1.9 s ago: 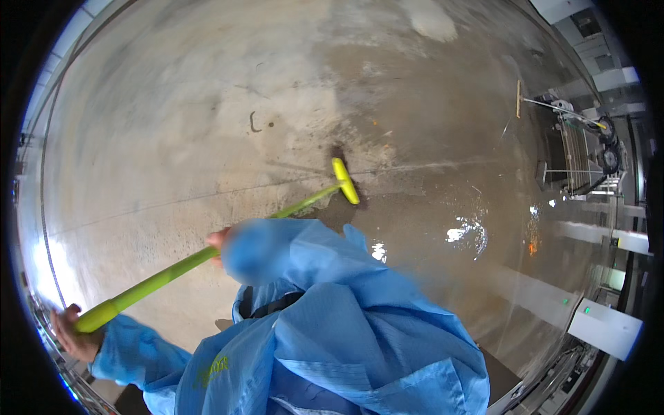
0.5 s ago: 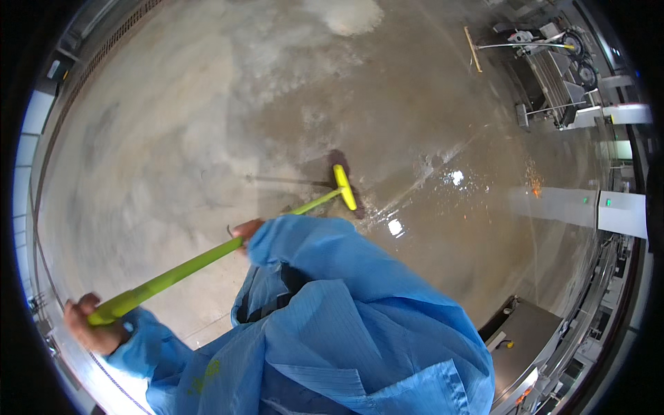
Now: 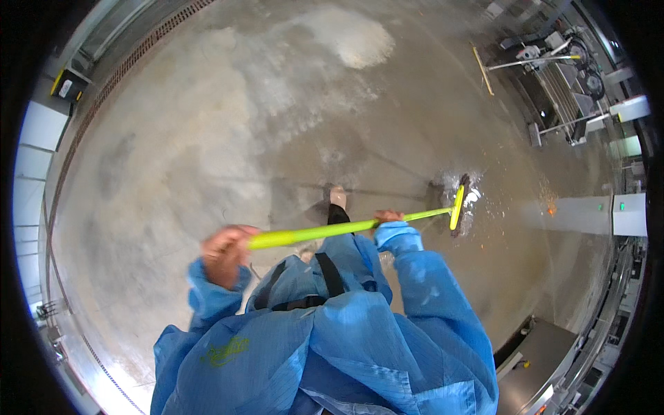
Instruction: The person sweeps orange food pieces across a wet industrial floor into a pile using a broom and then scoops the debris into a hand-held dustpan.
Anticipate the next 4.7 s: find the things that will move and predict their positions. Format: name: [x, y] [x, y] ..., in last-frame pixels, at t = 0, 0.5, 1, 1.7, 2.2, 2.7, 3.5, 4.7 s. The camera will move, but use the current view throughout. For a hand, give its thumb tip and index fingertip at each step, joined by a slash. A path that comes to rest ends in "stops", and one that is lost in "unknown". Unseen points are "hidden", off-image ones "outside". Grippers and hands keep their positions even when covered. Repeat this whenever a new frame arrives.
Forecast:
lime green broom: [353, 227] [270, 148] [354, 114] [162, 78] [280, 30] [236, 1] outside outside
left hand: [241, 238]/[247, 239] [44, 151]/[68, 162] [267, 81]/[276, 88] [57, 98]/[63, 102] [223, 0]/[226, 5] outside outside outside
right hand: [372, 229]/[376, 221] [270, 180]/[272, 178] [377, 142]/[377, 138] [174, 89]/[173, 91] [302, 60]/[306, 63] [240, 15]/[243, 17] [306, 12]/[310, 13] outside

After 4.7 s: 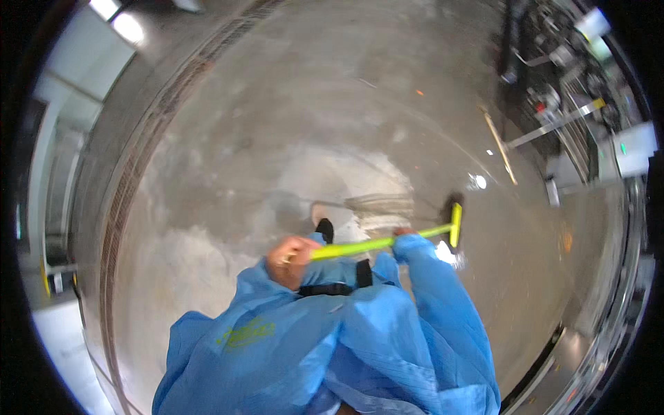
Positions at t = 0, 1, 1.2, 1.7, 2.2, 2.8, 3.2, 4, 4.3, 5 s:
lime green broom: [373, 244] [264, 101] [301, 86] [328, 82] [167, 111] [302, 101] [238, 56] [414, 52] [401, 24] [432, 11]
left hand: [304, 247]/[312, 248] [122, 72]/[131, 83] [183, 39]/[190, 47] [238, 48]/[242, 56] [60, 95]/[65, 94] [222, 78]/[230, 85] [118, 33]/[122, 33] [371, 1]/[370, 6] outside outside
right hand: [394, 247]/[396, 241] [270, 133]/[272, 130] [308, 124]/[311, 120] [344, 116]/[347, 114] [177, 121]/[179, 121] [334, 124]/[338, 122] [237, 71]/[237, 74] [420, 83]/[422, 85] [398, 47]/[399, 47] [429, 33]/[427, 34]

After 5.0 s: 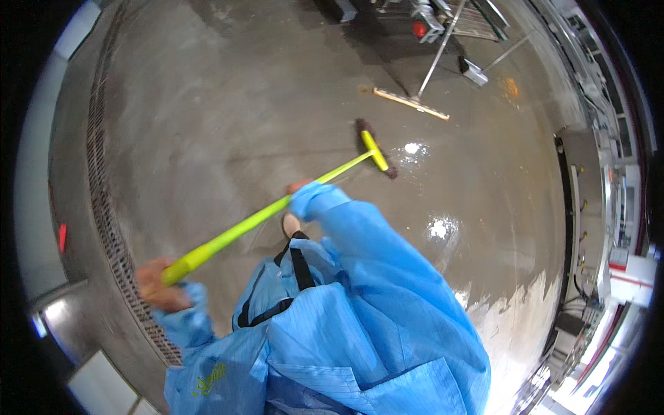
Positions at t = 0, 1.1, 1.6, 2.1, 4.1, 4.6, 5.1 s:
lime green broom: [278, 205] [418, 134] [409, 165] [384, 242] [527, 277] [569, 208] [578, 212]
left hand: [156, 274]/[166, 270] [363, 126]/[359, 131] [299, 146]/[299, 148] [305, 291]/[300, 284] [585, 256]/[581, 257] [619, 212]/[616, 207] [628, 209]/[626, 204]
right hand: [298, 205]/[294, 201] [416, 146]/[411, 144] [400, 176]/[397, 171] [384, 230]/[390, 227] [478, 286]/[479, 288] [535, 191]/[534, 194] [545, 199]/[549, 200]

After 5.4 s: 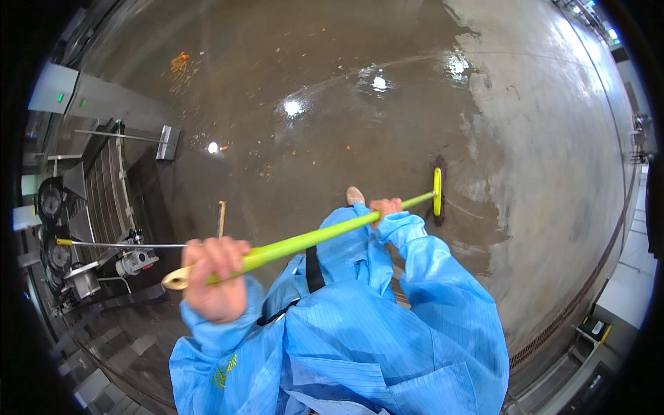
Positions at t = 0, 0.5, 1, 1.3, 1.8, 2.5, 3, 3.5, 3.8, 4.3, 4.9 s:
lime green broom: [337, 229] [291, 95] [353, 72] [387, 80] outside outside outside outside outside outside outside
right hand: [372, 216]/[374, 215] [275, 136]/[282, 133] [340, 116]/[346, 110] [405, 113]/[406, 111] [259, 38]/[263, 36] [392, 23]/[393, 21] outside outside outside outside outside

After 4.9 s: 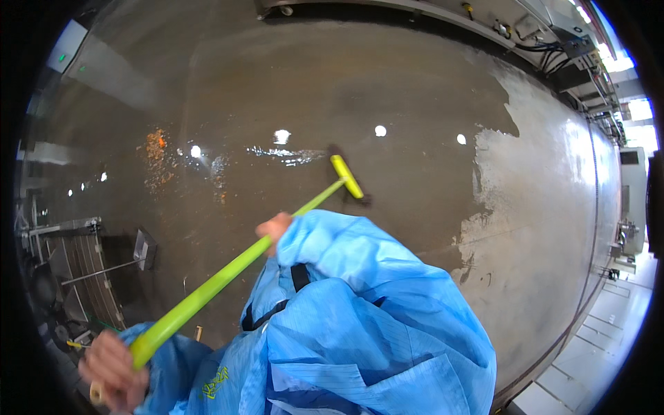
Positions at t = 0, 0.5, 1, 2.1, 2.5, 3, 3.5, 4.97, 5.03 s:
lime green broom: [251, 253] [391, 159] [225, 146] [280, 370] [296, 339] [265, 285] [357, 340] outside outside
left hand: [112, 393]/[118, 386] [364, 155]/[356, 158] [30, 223]/[55, 258] unknown
right hand: [267, 245]/[271, 241] [409, 165]/[407, 163] [232, 183]/[233, 178] [296, 348]/[291, 351] [313, 318]/[311, 316] [256, 252]/[254, 250] [346, 314]/[346, 309] [327, 404]/[327, 401] outside/[339, 414]

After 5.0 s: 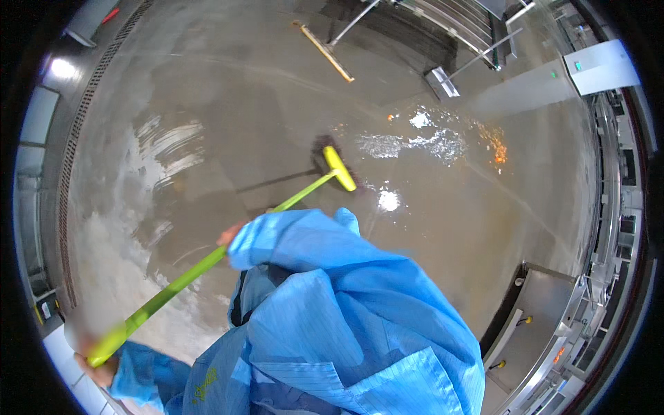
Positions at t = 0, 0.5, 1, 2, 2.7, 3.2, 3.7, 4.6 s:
lime green broom: [218, 254] [215, 194] [270, 107] [341, 35] [365, 1] [411, 30] [415, 46] [419, 104]
left hand: [87, 359]/[86, 350] [73, 248]/[82, 244] [115, 122]/[121, 121] outside outside outside outside [368, 19]/[366, 25]
right hand: [225, 249]/[229, 247] [240, 195]/[243, 194] [283, 119]/[287, 122] [349, 69]/[350, 68] [361, 16]/[357, 19] [407, 51]/[406, 54] [407, 65]/[405, 70] [401, 116]/[400, 118]

